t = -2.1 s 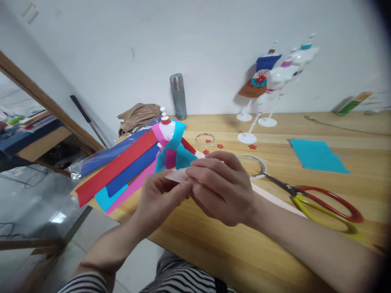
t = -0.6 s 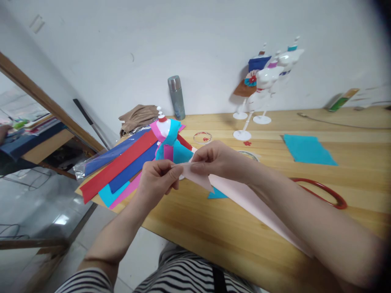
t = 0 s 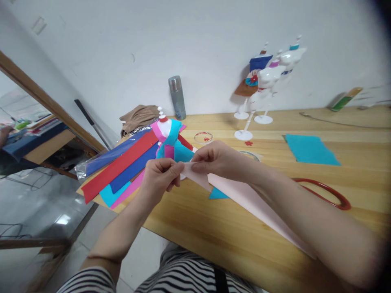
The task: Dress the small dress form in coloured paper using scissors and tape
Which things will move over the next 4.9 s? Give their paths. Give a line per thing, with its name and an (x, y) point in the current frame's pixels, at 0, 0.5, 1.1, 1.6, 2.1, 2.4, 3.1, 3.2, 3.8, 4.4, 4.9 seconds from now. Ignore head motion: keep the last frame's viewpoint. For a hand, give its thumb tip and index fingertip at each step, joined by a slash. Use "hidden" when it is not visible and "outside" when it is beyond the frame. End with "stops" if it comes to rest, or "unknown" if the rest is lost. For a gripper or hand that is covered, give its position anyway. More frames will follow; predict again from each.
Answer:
small pale pink paper piece: (197, 176) (193, 171) (192, 172) (196, 176) (192, 161) (195, 170) (197, 174) (198, 175) (207, 167) (212, 188) (194, 168)
left hand: (188, 162)/(180, 180) (200, 174)/(190, 180) (194, 166)/(185, 178) (187, 162)/(184, 178) (183, 160)/(188, 189) (183, 160)/(182, 176) (188, 157)/(182, 172) (185, 155)/(181, 172) (206, 186)/(202, 187) (206, 177)/(200, 186) (192, 168)/(191, 177)
right hand: (187, 170)/(193, 175) (188, 169)/(192, 174) (188, 169)/(190, 172) (191, 166)/(191, 169) (190, 163)/(199, 165) (192, 171)/(202, 170) (186, 171)/(198, 171) (186, 171)/(199, 170) (202, 161)/(214, 167) (205, 179)/(216, 181) (205, 175)/(213, 175)

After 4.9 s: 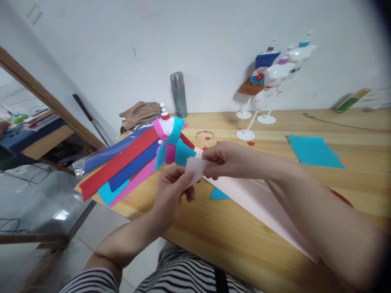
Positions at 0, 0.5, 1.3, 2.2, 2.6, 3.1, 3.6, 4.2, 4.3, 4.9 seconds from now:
small pale pink paper piece: (196, 168) (202, 170) (202, 166) (206, 176) (204, 174) (200, 171) (205, 182) (204, 172) (205, 168) (209, 180)
left hand: (194, 168)/(192, 177) (202, 171)/(199, 183) (207, 173)/(195, 185) (201, 161)/(191, 173) (203, 163)/(197, 174) (208, 169)/(198, 183) (202, 166)/(190, 183) (209, 178)/(197, 193) (206, 176)/(195, 190) (194, 176)/(187, 185)
right hand: (207, 176)/(216, 175) (210, 161)/(217, 169) (207, 174)/(219, 173) (200, 171)/(205, 173) (198, 170)/(206, 174) (197, 169)/(205, 172) (200, 173)/(210, 177) (206, 166)/(217, 170) (210, 165)/(223, 168) (208, 168)/(210, 175)

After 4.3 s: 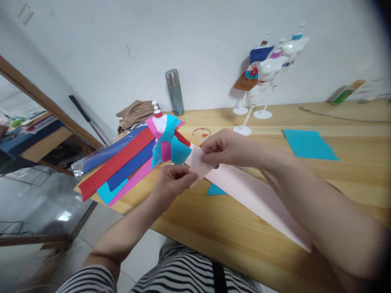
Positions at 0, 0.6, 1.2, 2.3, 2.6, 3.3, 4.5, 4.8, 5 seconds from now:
small pale pink paper piece: (199, 164) (204, 176) (194, 161) (193, 179) (187, 170) (187, 171) (194, 168) (197, 172) (195, 172)
left hand: (200, 172)/(190, 186) (189, 173)/(183, 182) (190, 172)/(184, 184) (192, 163)/(182, 177) (197, 172)/(187, 178) (195, 176)/(187, 181) (198, 172)/(186, 184) (200, 174)/(187, 184) (197, 171)/(187, 181)
right hand: (205, 161)/(217, 164) (202, 165)/(205, 172) (200, 156)/(205, 160) (199, 173)/(207, 179) (197, 171)/(204, 177) (198, 167)/(197, 172) (195, 165)/(209, 165) (198, 168)/(214, 164) (196, 170)/(211, 167)

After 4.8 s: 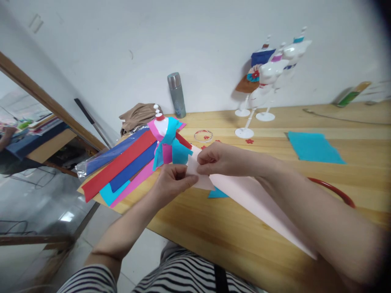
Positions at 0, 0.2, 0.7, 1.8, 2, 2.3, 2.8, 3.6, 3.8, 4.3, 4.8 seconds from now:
small pale pink paper piece: (199, 174) (197, 174) (190, 182) (193, 171) (194, 171) (197, 174) (200, 175) (194, 146) (194, 145) (190, 149) (191, 148)
left hand: (202, 176)/(188, 186) (198, 173)/(188, 183) (197, 170)/(191, 178) (192, 170)/(191, 180) (193, 170)/(193, 177) (194, 171)/(192, 176) (196, 176)/(191, 181) (160, 151)/(163, 159) (150, 145)/(153, 147) (148, 144)/(149, 142) (154, 156)/(160, 162)
right hand: (199, 171)/(215, 166) (197, 172)/(213, 170) (201, 182)/(210, 184) (193, 163)/(200, 167) (196, 165)/(204, 165) (202, 167)/(210, 165) (199, 165)/(196, 164) (196, 144)/(203, 146) (195, 143)/(203, 145) (191, 149)/(199, 148) (192, 145)/(200, 148)

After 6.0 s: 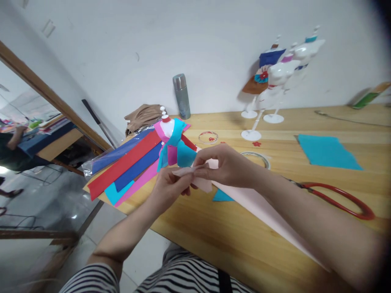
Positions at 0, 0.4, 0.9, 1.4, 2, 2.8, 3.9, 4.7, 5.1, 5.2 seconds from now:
small pale pink paper piece: (197, 177) (196, 174) (193, 173) (220, 176) (233, 184) (231, 186) (228, 186) (221, 182) (222, 181) (223, 184)
left hand: (199, 172)/(196, 184) (195, 172)/(192, 180) (189, 166)/(188, 169) (208, 172)/(203, 181) (231, 183)/(222, 189) (229, 187)/(220, 197) (232, 197)/(219, 205) (228, 187)/(221, 197) (223, 182)/(218, 195) (225, 185)/(218, 197)
right hand: (190, 174)/(197, 176) (191, 167)/(196, 174) (190, 167)/(193, 175) (211, 170)/(211, 173) (233, 188)/(246, 198) (224, 195)/(238, 203) (224, 194)/(238, 202) (219, 191)/(237, 202) (225, 191)/(239, 199) (223, 191)/(240, 199)

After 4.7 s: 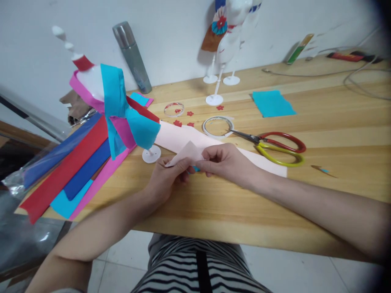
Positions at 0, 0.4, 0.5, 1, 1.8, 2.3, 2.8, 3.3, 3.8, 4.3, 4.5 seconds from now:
small pale pink paper piece: (189, 155) (190, 153) (192, 156) (194, 162) (195, 158) (193, 153) (193, 157) stops
left hand: (196, 158)/(191, 171) (190, 153)/(189, 169) (193, 157)/(188, 172) (198, 163)/(192, 172) (197, 162)/(190, 173) (195, 158)/(187, 169) (188, 150)/(190, 168) (200, 161)/(191, 176) (204, 164)/(193, 178) (206, 168)/(195, 173) (203, 165)/(194, 173)
right hand: (188, 165)/(208, 171) (195, 163)/(209, 167) (192, 164)/(210, 167) (195, 165)/(213, 168) (191, 166)/(206, 168) (192, 164)/(212, 165) (196, 166)/(219, 165) (192, 168)/(215, 171) (193, 168)/(215, 168) (191, 171)/(209, 173) (191, 169)/(211, 171)

